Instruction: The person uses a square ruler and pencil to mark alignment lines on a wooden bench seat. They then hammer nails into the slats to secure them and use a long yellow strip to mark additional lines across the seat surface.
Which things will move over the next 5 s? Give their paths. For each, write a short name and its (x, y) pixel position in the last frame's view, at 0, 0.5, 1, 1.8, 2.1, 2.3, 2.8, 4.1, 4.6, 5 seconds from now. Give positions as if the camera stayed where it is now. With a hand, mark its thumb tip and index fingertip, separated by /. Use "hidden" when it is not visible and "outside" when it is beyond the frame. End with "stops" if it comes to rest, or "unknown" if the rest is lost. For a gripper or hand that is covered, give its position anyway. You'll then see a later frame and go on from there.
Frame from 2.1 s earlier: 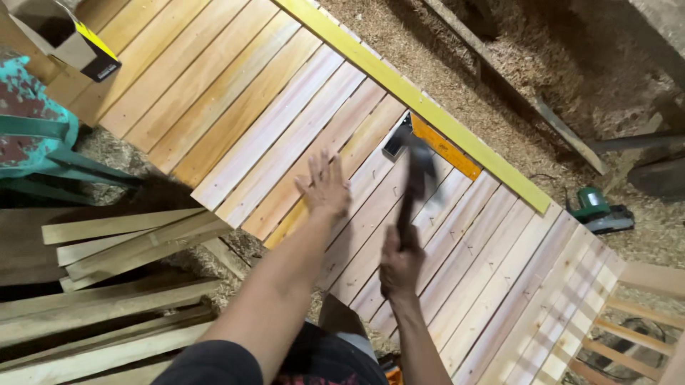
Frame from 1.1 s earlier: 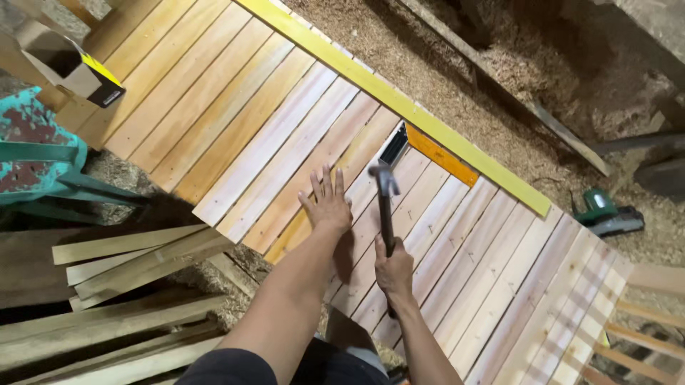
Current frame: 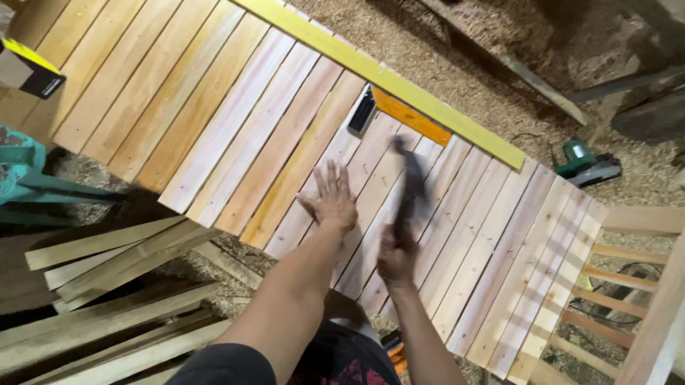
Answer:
claw hammer: (407, 201) (408, 206) (385, 205) (412, 210) (427, 194) (415, 206) (401, 219) (414, 230) (418, 230) (479, 241)
left hand: (354, 194)/(344, 165) (352, 194)/(341, 166) (351, 193)/(339, 163) (369, 200)/(351, 173) (367, 205)/(352, 175) (366, 204)/(351, 174) (368, 205)/(351, 173) (386, 217)/(375, 186) (383, 217)/(373, 186) (407, 225)/(392, 195)
right hand: (386, 225)/(387, 230) (389, 227)/(391, 227) (379, 220)/(384, 224) (402, 235)/(403, 238) (416, 227)/(417, 232) (405, 231)/(407, 238) (395, 229)/(401, 235) (409, 244)/(414, 249) (414, 243)/(416, 246) (455, 268)/(452, 268)

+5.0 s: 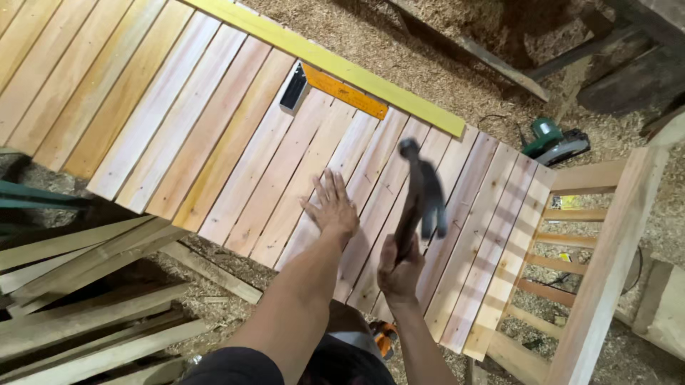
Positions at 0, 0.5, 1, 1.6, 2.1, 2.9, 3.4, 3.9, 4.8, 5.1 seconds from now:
claw hammer: (412, 209) (400, 208) (380, 218) (446, 211) (423, 211) (405, 224) (474, 238) (462, 236) (426, 242) (468, 253)
left hand: (352, 203)/(337, 175) (350, 204)/(336, 174) (351, 203)/(335, 172) (364, 208)/(355, 178) (374, 215)/(358, 181) (374, 214)/(358, 181) (395, 222)/(382, 192) (397, 224)/(384, 192) (394, 222)/(381, 192) (413, 240)/(403, 208)
right hand: (388, 237)/(390, 239) (385, 234)/(390, 236) (377, 231)/(384, 236) (419, 246)/(416, 254) (412, 240)/(415, 248) (399, 243)/(404, 251) (442, 269)/(435, 272) (439, 260)/(442, 254) (419, 257)/(424, 265) (444, 274)/(440, 270)

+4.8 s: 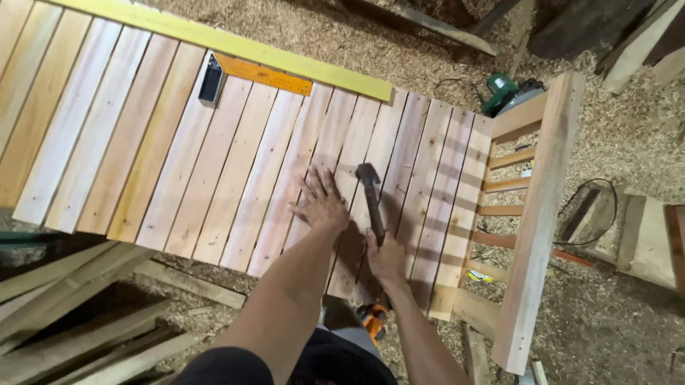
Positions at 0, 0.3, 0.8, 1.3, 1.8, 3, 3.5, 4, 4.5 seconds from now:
claw hammer: (375, 214) (414, 217) (404, 213) (385, 221) (427, 215) (407, 225) (432, 215) (435, 218) (438, 232)
left hand: (344, 200)/(326, 171) (367, 215)/(351, 185) (368, 218)/(351, 187) (366, 217)/(350, 185) (367, 223)/(363, 190) (379, 224)/(367, 192) stops
right hand: (369, 230)/(378, 238) (390, 242)/(391, 239) (387, 239)/(390, 244) (379, 236)/(391, 243) (408, 248)/(406, 250) (398, 241)/(402, 247) (417, 245)/(412, 251) (419, 244)/(417, 251) (418, 257)/(415, 258)

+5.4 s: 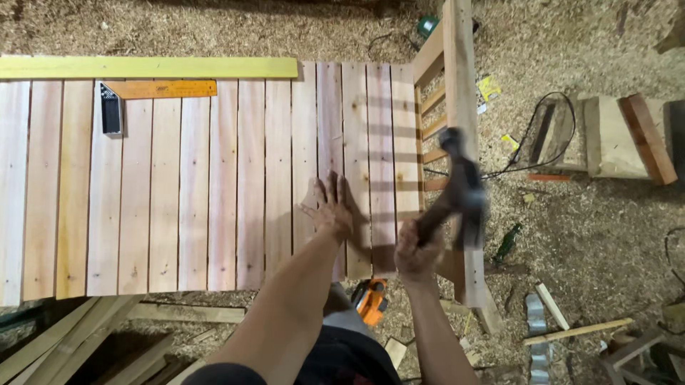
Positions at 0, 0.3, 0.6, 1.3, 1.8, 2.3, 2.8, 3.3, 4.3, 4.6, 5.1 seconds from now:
claw hammer: (444, 205) (408, 179) (395, 203) (394, 204) (369, 208) (317, 202) (274, 199) stops
left hand: (345, 214)/(339, 176) (343, 214)/(340, 177) (341, 231)/(340, 182) (343, 213)/(339, 178) (320, 196)/(312, 172) (258, 199)/(247, 174) (259, 189)/(252, 160) (303, 199)/(305, 170) (315, 178)/(314, 148) (315, 178)/(314, 147) (311, 194)/(312, 162)
right hand: (408, 222)/(405, 224) (394, 206)/(394, 214) (391, 211)/(391, 217) (384, 212)/(388, 224) (361, 220)/(370, 228) (313, 216)/(325, 223) (288, 222)/(304, 210) (343, 233)/(361, 212) (338, 83)/(353, 59) (343, 121)/(353, 96) (346, 202)/(359, 177)

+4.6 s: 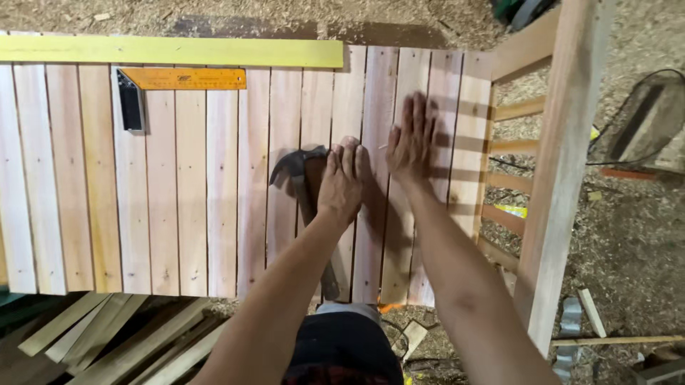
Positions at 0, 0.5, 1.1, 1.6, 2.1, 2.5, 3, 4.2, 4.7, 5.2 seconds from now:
claw hammer: (308, 212) (308, 212) (308, 212) (299, 194) (181, 219) (95, 211) (60, 207) outside stops
short orange pencil: hidden hidden hidden hidden hidden hidden hidden (9, 205) (20, 211) (24, 196)
left hand: (355, 183)/(357, 147) (350, 201)/(353, 166) (313, 223)/(309, 192) (231, 209)/(214, 186) (165, 224)/(138, 211) (89, 227)/(65, 217) (66, 211)/(44, 193) outside/(6, 193) (11, 199)/(14, 196) outside
right hand: (395, 120)/(410, 89) (389, 217)/(407, 191) (336, 245)/(365, 227) (311, 233)/(302, 206) (229, 238)/(198, 223) (154, 225)/(115, 208) (112, 220)/(90, 198) (12, 214)/(32, 214) (8, 219)/(25, 208) (22, 204)/(26, 194)

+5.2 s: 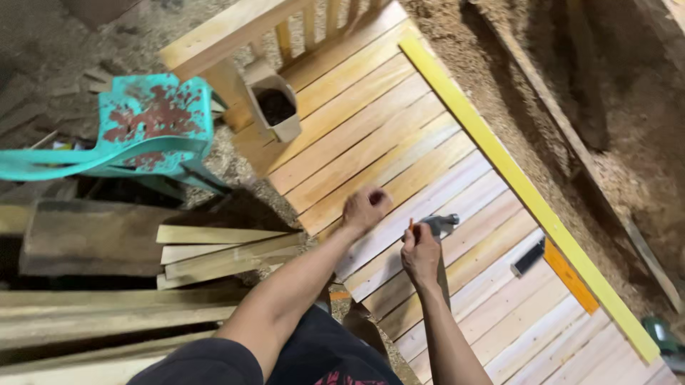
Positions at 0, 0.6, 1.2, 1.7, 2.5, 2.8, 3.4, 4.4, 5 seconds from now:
claw hammer: (440, 273) (440, 273) (440, 273) (439, 256) (440, 237) (439, 235) (435, 220) stops
orange try square with black handle: (562, 266) (562, 266) (562, 266) (562, 266) (556, 263) (514, 232) (494, 215) stops
long yellow strip: (524, 189) (524, 189) (524, 189) (524, 189) (524, 189) (524, 189) (514, 198) (433, 156) (434, 237)
open cardboard nail box: (274, 105) (282, 99) (351, 92) stops
short orange pencil: (411, 225) (423, 220) (434, 215) (450, 240) (539, 268) (542, 246) (548, 202) (466, 235) (475, 309)
left hand: (392, 196)/(386, 194) (291, 107)/(267, 113) (359, 98)/(338, 115) (411, 193)/(395, 160) (424, 219)/(422, 192) (428, 213)/(422, 195) (422, 184)/(417, 157) (450, 183)/(435, 173) (430, 189)/(438, 193)
right hand: (406, 228)/(410, 222) (380, 201)/(373, 197) (420, 218)/(419, 213) (423, 246)/(437, 242) (511, 243)/(530, 253) (463, 224)/(483, 229) (509, 208)/(540, 194) (451, 244)/(452, 240) (445, 334)/(457, 308)

